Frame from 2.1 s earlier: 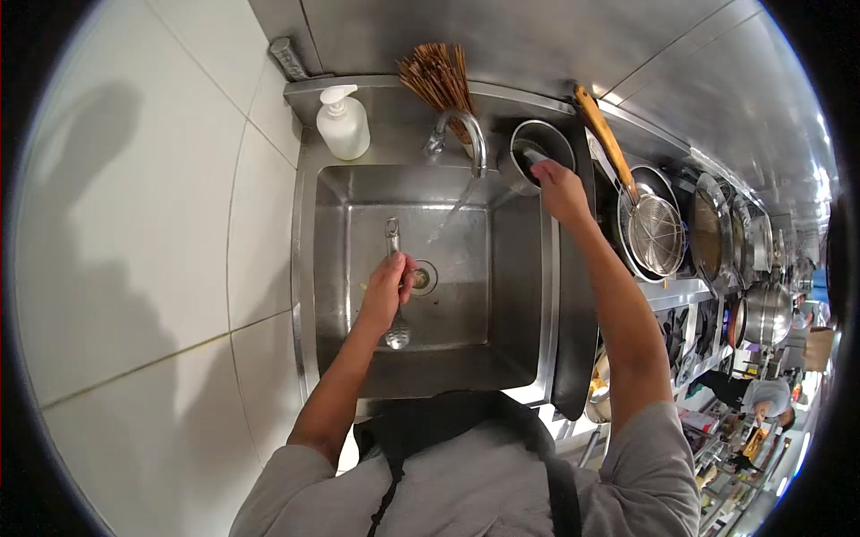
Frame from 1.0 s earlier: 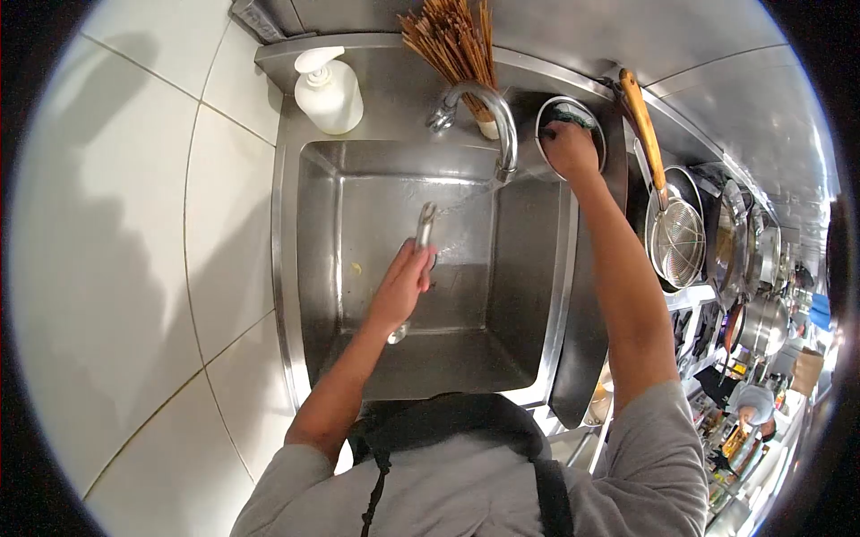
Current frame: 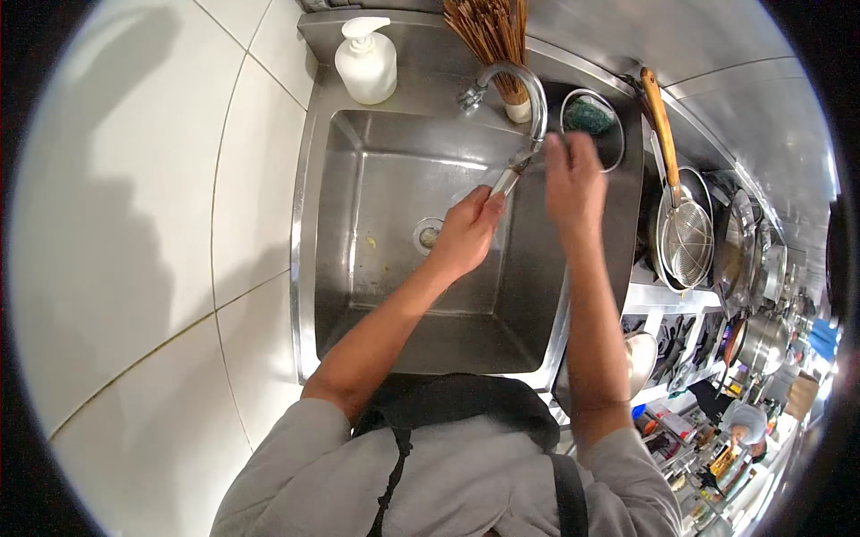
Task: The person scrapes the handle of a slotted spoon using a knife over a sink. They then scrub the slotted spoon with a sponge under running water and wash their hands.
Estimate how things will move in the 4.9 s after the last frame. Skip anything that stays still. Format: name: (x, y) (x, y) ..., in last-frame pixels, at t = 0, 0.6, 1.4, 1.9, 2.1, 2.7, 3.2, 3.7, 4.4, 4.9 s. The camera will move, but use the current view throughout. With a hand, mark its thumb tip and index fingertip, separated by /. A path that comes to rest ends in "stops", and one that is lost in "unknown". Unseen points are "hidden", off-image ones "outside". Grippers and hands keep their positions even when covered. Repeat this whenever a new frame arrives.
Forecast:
metal slotted spoon: (469, 223) (444, 254) (466, 266) (453, 278) (460, 295) (446, 295) (453, 304) (451, 308) (448, 308) (444, 309)
green scouring pad: (564, 145) (519, 194) (523, 186) (545, 213) (507, 214) (555, 179) (514, 226) (521, 216) (529, 226) (523, 234)
left hand: (498, 197)/(497, 216) (492, 223)/(478, 231) (497, 226)/(488, 241) (453, 198)/(448, 250) (471, 209)/(460, 265) (456, 219)/(456, 272) (469, 240)/(463, 286) (478, 251)/(463, 291) (474, 250)/(462, 290) (483, 264)/(465, 296)
right hand: (551, 137)/(555, 151) (515, 193)/(518, 200) (516, 184)/(515, 200) (546, 208)/(544, 190) (511, 210)/(509, 191) (552, 170)/(542, 179) (502, 224)/(491, 215) (511, 226)/(518, 211) (517, 244)/(521, 217) (516, 234)/(515, 238)

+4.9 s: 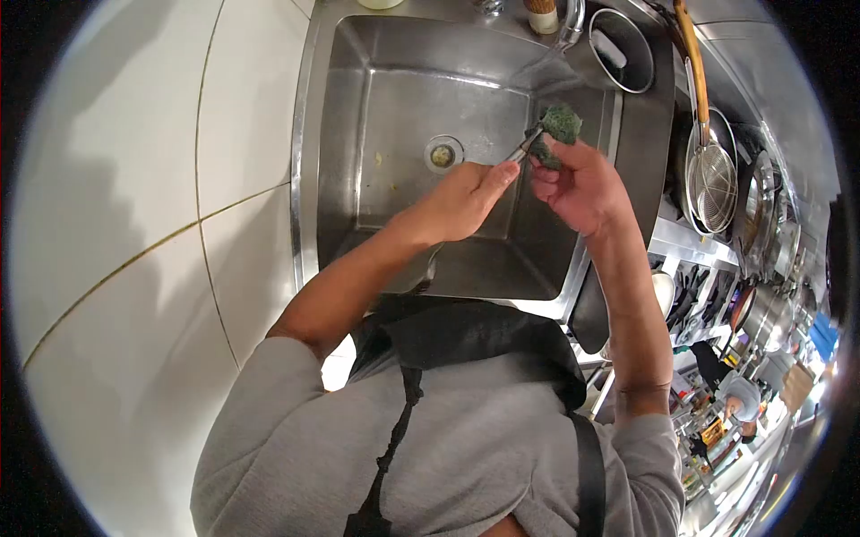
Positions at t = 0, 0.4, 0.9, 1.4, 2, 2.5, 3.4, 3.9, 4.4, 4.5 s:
metal slotted spoon: (464, 215) (455, 250) (448, 218) (472, 223) (465, 227) (462, 210) (446, 210) (472, 210) (458, 210) (468, 209)
green scouring pad: (555, 133) (531, 174) (531, 155) (540, 115) (524, 132) (531, 132) (555, 147) (552, 88) (533, 121) (531, 102)
left hand: (510, 164)/(488, 202) (504, 168)/(478, 219) (466, 144)/(461, 209) (519, 164)/(500, 206) (501, 146)/(492, 199) (500, 144)/(495, 197) (483, 147)/(457, 209) (502, 150)/(496, 194) (490, 147)/(478, 206) (498, 149)/(484, 206)
right hand: (547, 133)/(545, 138) (541, 150)/(547, 147) (527, 146)/(516, 145) (535, 107)/(530, 130) (532, 117)/(515, 139) (523, 121)/(501, 135) (545, 130)/(513, 121) (529, 84)/(516, 109) (514, 118)/(513, 127) (514, 106)/(518, 116)

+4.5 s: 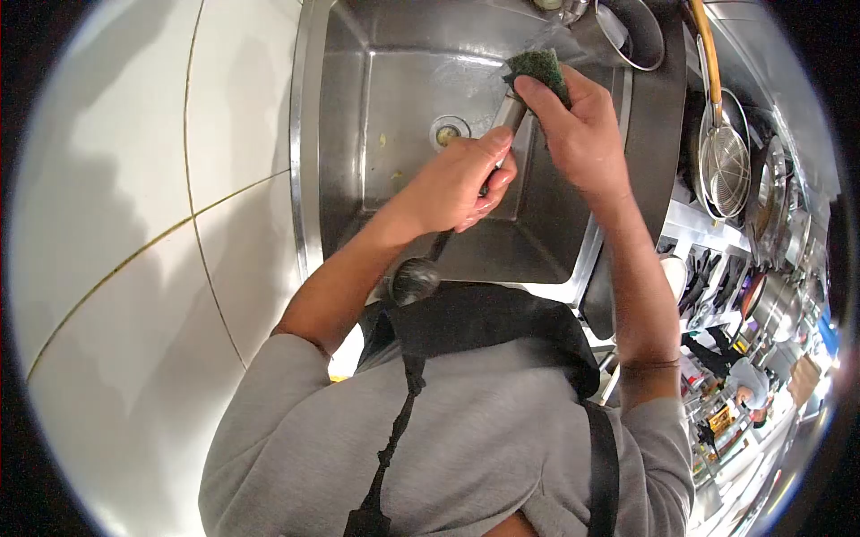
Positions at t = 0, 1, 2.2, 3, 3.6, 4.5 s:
metal slotted spoon: (473, 191) (468, 192) (417, 48) (513, 78) (501, 114) (504, 78)
green scouring pad: (537, 77) (532, 96) (511, 133) hidden hidden hidden
left hand: (503, 126)/(490, 187) (493, 133)/(481, 190) outside/(383, 9) (546, 53)/(551, 58) (509, 24)/(509, 88) (539, 63)/(540, 63)
right hand: (519, 81)/(524, 92) (523, 89)/(515, 95) (500, 120)/(515, 141) (553, 25)/(553, 30) (537, 41)/(534, 30) (508, 10)/(495, 17)

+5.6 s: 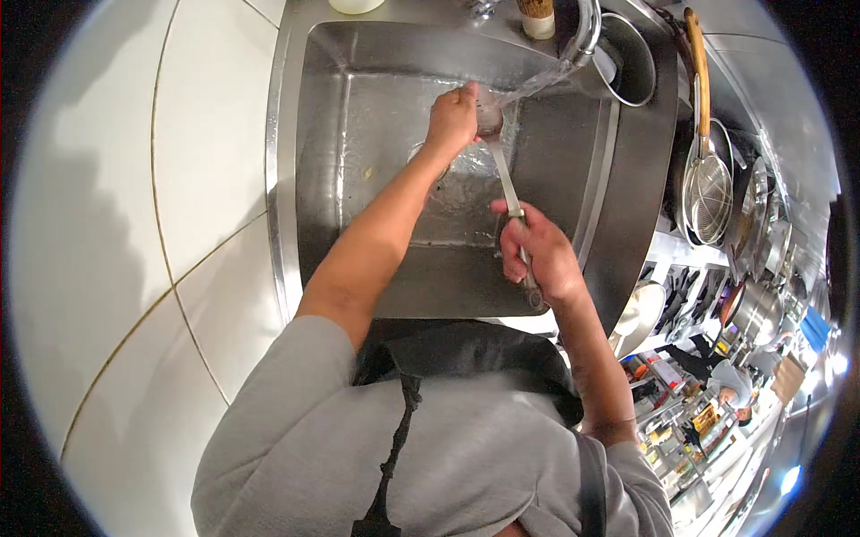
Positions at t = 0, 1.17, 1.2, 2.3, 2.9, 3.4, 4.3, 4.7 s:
metal slotted spoon: (511, 199) (544, 243) (548, 253) (564, 502) (554, 504) (572, 503) (637, 474) (665, 449)
left hand: (476, 87)/(479, 103) (489, 101)/(478, 77) (491, 116)/(478, 102) (599, 506)/(590, 497) (562, 512)/(561, 501) (560, 502)/(550, 495) (616, 484)/(616, 481) (657, 452)/(656, 450)
right hand: (511, 219)/(495, 208) (535, 307)/(533, 276) (539, 316)/(535, 285) (483, 451)/(489, 442) (535, 509)/(542, 500) (563, 505)/(572, 497) (632, 476)/(638, 470) (661, 450)/(667, 444)

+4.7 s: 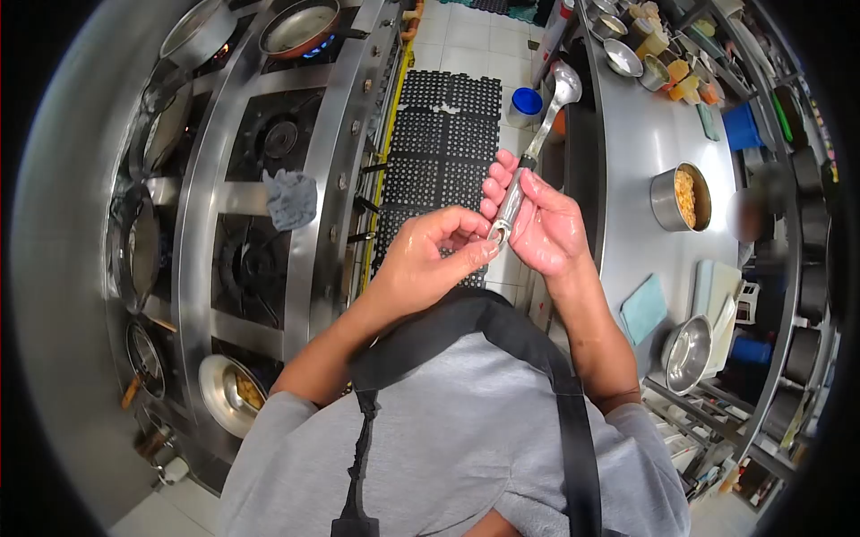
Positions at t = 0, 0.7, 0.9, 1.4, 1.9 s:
metal slotted spoon: (532, 153) (494, 23) hidden hidden hidden
left hand: (489, 246)/(492, 238) (476, 19)/(468, 23) (478, 27)/(468, 30) outside outside
right hand: (534, 172)/(503, 154) (492, 69)/(489, 63) (491, 57)/(487, 45) outside outside

